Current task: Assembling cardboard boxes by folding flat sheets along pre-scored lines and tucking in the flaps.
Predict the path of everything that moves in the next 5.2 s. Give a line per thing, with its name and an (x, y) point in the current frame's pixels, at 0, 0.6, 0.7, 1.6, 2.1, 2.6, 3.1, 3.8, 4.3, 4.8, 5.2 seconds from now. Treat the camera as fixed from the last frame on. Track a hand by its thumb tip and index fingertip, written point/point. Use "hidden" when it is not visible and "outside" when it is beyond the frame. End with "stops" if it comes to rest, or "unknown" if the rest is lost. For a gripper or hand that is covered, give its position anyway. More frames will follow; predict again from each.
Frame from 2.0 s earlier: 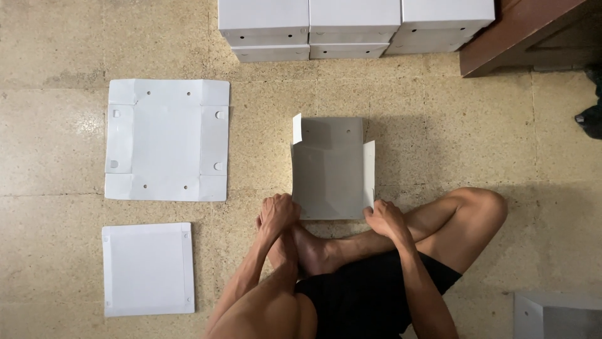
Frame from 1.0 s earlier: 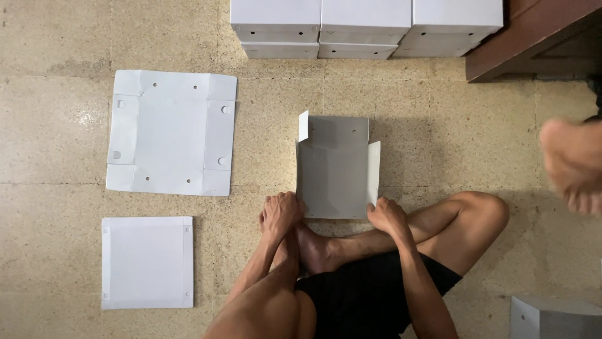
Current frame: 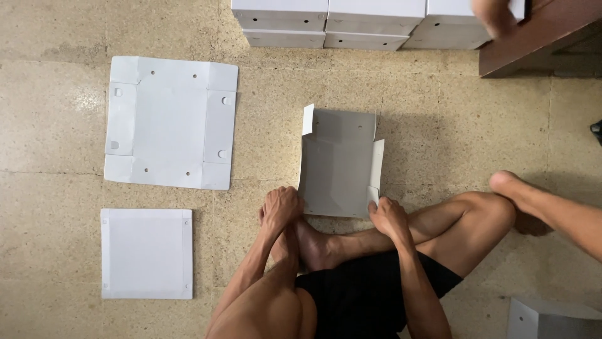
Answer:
left hand: (294, 197)/(293, 204) (303, 142)/(292, 143) (306, 120)/(297, 115) (305, 139)/(304, 122) (308, 148)/(317, 127) (308, 149)/(315, 132) (307, 148)/(313, 134) (308, 148)/(313, 132) (314, 141)/(316, 120) (367, 155)/(370, 150) (381, 152)/(373, 148)
right hand: (371, 204)/(379, 213) (394, 146)/(391, 155) (397, 126)/(394, 131) (379, 141)/(382, 123) (376, 150)/(370, 127) (376, 153)/(370, 133) (376, 155)/(369, 136) (377, 153)/(371, 136) (376, 154)/(369, 137) (374, 146)/(369, 135) (395, 130)/(371, 132)

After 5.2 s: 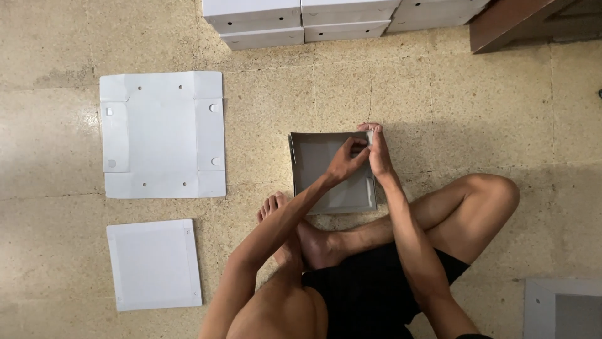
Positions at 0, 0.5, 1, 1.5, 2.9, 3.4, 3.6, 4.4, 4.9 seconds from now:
open white cardboard box with gray interior: (333, 172) (333, 172) (334, 172) (332, 173) (328, 172) (333, 174) (333, 175) (332, 173) (332, 156)
left hand: (372, 148)/(365, 144) (368, 150)/(368, 143) (361, 153)/(366, 144) (364, 154)/(370, 140) (357, 164)/(364, 142) (353, 173)/(361, 160) (351, 174)/(359, 160) (352, 175)/(360, 161) (337, 173)/(344, 159)
right hand: (382, 125)/(359, 129) (377, 132)/(371, 127) (380, 142)/(378, 152) (378, 141)/(374, 150) (363, 142)/(367, 149) (360, 154)/(376, 152) (367, 200)/(383, 193) (370, 205)/(377, 211) (355, 188)/(356, 207)

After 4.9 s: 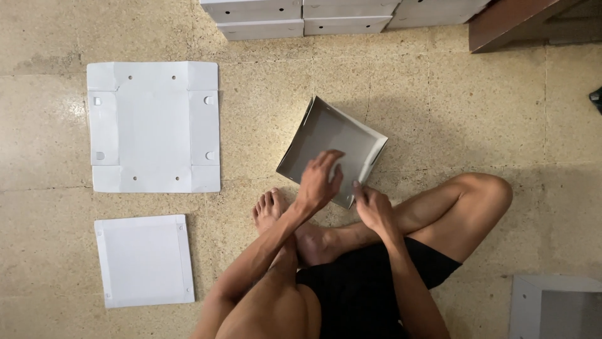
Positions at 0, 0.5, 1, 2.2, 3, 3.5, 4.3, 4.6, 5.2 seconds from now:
left hand: (337, 169)/(344, 155) (279, 154)/(279, 160) (275, 160)/(279, 165) (293, 177)/(287, 180) (286, 183)/(286, 189) (293, 183)/(283, 191) (297, 164)/(285, 178) (349, 188)/(348, 178) (364, 190)/(364, 179)
right hand: (355, 185)/(355, 204) (382, 157)/(391, 150) (378, 149)/(389, 134) (368, 174)/(376, 173) (368, 183)/(374, 199) (368, 180)/(370, 182) (363, 175)/(367, 177) (369, 166)/(368, 169) (370, 162)/(362, 166)

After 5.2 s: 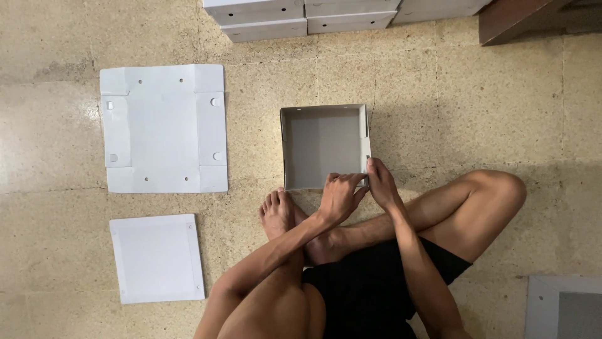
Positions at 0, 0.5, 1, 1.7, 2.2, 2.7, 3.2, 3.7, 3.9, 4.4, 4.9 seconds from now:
open white cardboard box with gray interior: (325, 147) (317, 146) (316, 144) (317, 147) (316, 149) (341, 158) (340, 164) stops
left hand: (364, 189)/(364, 177) (356, 183)/(356, 172) (352, 181)/(353, 172) (353, 188)/(356, 177) (348, 191)/(351, 175) (302, 184)/(288, 184) (300, 197)/(297, 203) (298, 194)/(295, 201) (296, 193)/(295, 201) (302, 197)/(295, 205) (295, 195)/(294, 202)
right hand: (370, 160)/(363, 164) (366, 172)/(366, 179) (367, 170)/(364, 179) (360, 176)/(358, 181) (354, 181)/(359, 190) (380, 191)/(389, 200) stops

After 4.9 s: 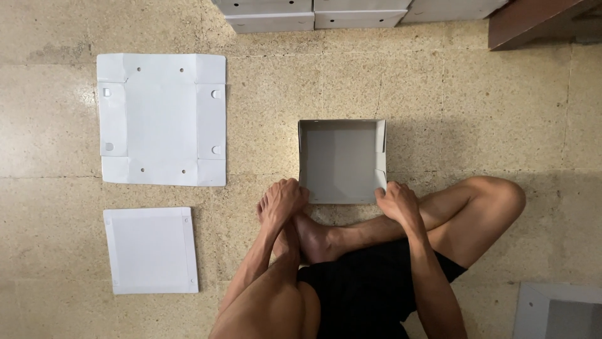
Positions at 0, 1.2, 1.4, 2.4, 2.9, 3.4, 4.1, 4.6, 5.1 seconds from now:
left hand: (296, 190)/(295, 197) (304, 131)/(302, 138) (301, 131)/(302, 139) (299, 129)/(300, 136) (299, 133)/(302, 138) (309, 130)/(303, 139) (302, 131)/(303, 137) (303, 130)/(303, 137) (310, 189)/(295, 196)
right hand: (378, 191)/(388, 197) (379, 125)/(378, 136) (380, 125)/(378, 135) (381, 126)/(379, 135) (384, 128)/(383, 137) (379, 127)/(382, 141) (383, 124)/(379, 137) (384, 122)/(381, 136) (385, 187)/(396, 181)

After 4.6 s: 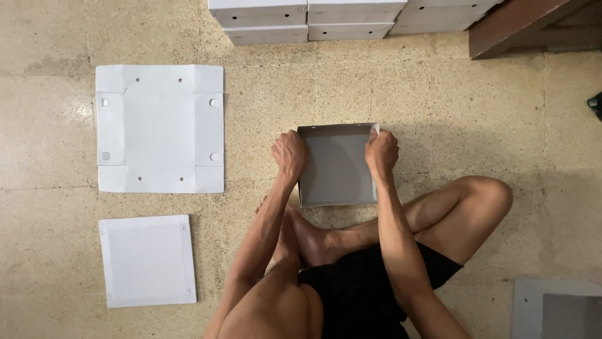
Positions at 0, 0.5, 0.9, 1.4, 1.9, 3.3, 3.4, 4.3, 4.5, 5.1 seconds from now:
open white cardboard box with gray interior: (339, 165) (339, 165) (340, 170) (338, 171) (338, 163) (329, 110) (324, 112) stops
left hand: (296, 140)/(296, 146) (305, 196)/(291, 203) (297, 206)/(292, 211) (295, 202)/(291, 210) (301, 184)/(291, 199) (285, 146)/(278, 139) (280, 150)/(273, 141) (194, 320)/(172, 309) (178, 327)/(144, 321) (180, 324)/(154, 315)
right hand: (373, 131)/(370, 144) (377, 192)/(386, 186) (378, 199)/(383, 209) (375, 198)/(380, 208) (371, 182)/(380, 185) (356, 155)/(374, 135) (355, 157)/(378, 136) (335, 196)/(351, 199) (315, 208)/(334, 218) (222, 250)/(242, 237)

